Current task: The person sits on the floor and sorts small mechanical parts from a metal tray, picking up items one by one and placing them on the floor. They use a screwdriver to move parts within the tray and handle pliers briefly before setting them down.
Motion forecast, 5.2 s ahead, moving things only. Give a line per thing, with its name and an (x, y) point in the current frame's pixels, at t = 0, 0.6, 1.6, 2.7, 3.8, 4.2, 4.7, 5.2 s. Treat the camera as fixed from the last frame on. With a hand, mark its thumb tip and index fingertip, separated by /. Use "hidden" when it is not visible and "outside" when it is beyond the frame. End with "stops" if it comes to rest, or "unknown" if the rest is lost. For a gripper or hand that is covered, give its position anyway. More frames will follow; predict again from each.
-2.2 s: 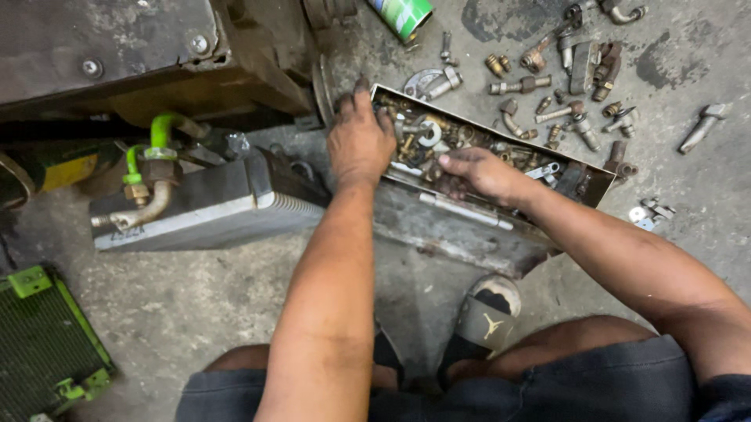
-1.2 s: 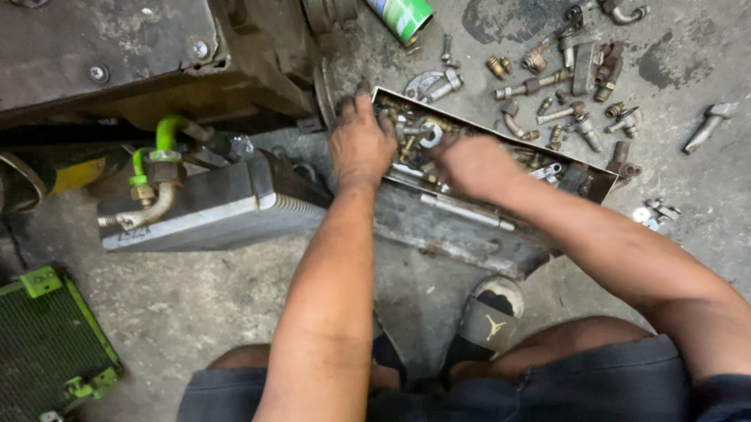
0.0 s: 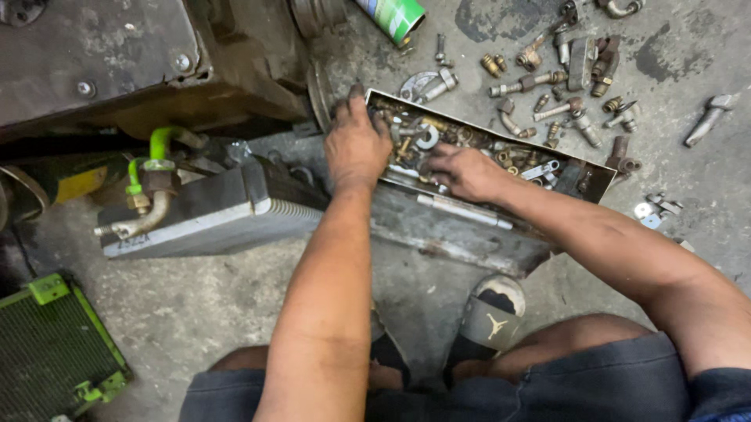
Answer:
short brass hose fitting: hidden hidden hidden hidden (434, 173) (436, 171) (548, 63) (555, 64)
right hand: (433, 181)/(422, 171) (458, 136)/(458, 123) (410, 175)/(426, 161) (429, 165)/(412, 152) (443, 183)/(441, 164) (445, 181)/(433, 158) (531, 75)/(535, 56) (440, 172)/(435, 158)

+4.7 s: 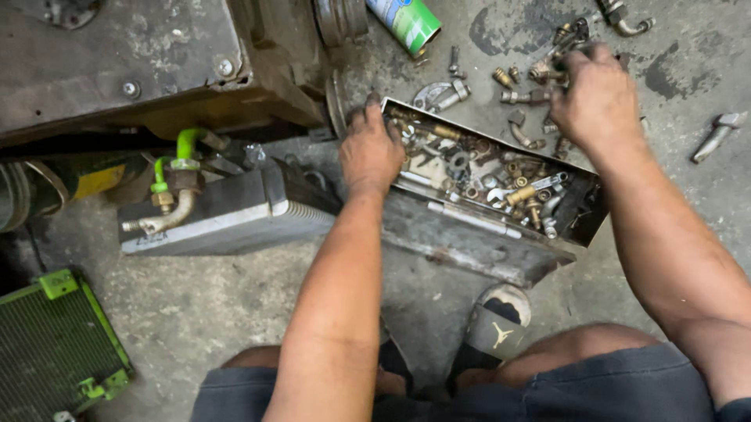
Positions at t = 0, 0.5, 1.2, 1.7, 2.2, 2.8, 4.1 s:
small dark threaded fitting: hidden hidden hidden (488, 128) (589, 21) stops
left hand: (392, 124)/(372, 97) (393, 124)/(372, 96) (393, 126)/(372, 101) (393, 124)/(373, 101) (394, 127)/(373, 102) (395, 116)/(369, 104) (358, 131)/(354, 141)
right hand: (543, 91)/(547, 72) (450, 182)/(445, 168) (435, 157)/(438, 142) (479, 131)/(486, 121) (431, 169)/(431, 153) (430, 166)/(435, 152) (524, 104)/(537, 95)

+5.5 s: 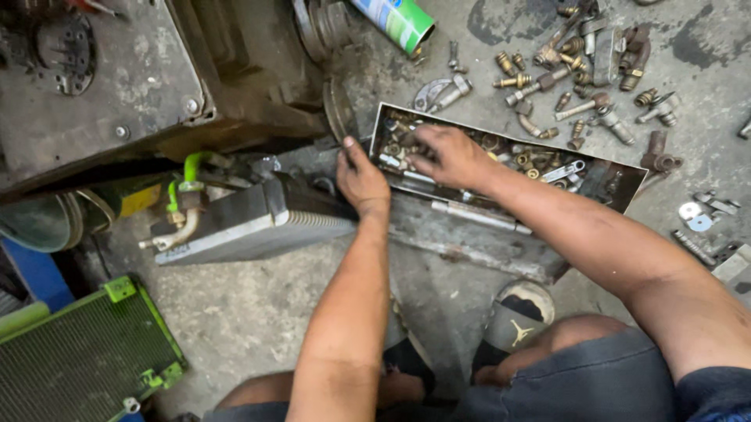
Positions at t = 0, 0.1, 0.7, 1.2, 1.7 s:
right hand: (408, 161)/(410, 142) (412, 163)/(410, 144) (417, 172)/(414, 156) (403, 171)/(405, 165) (409, 174)/(407, 169)

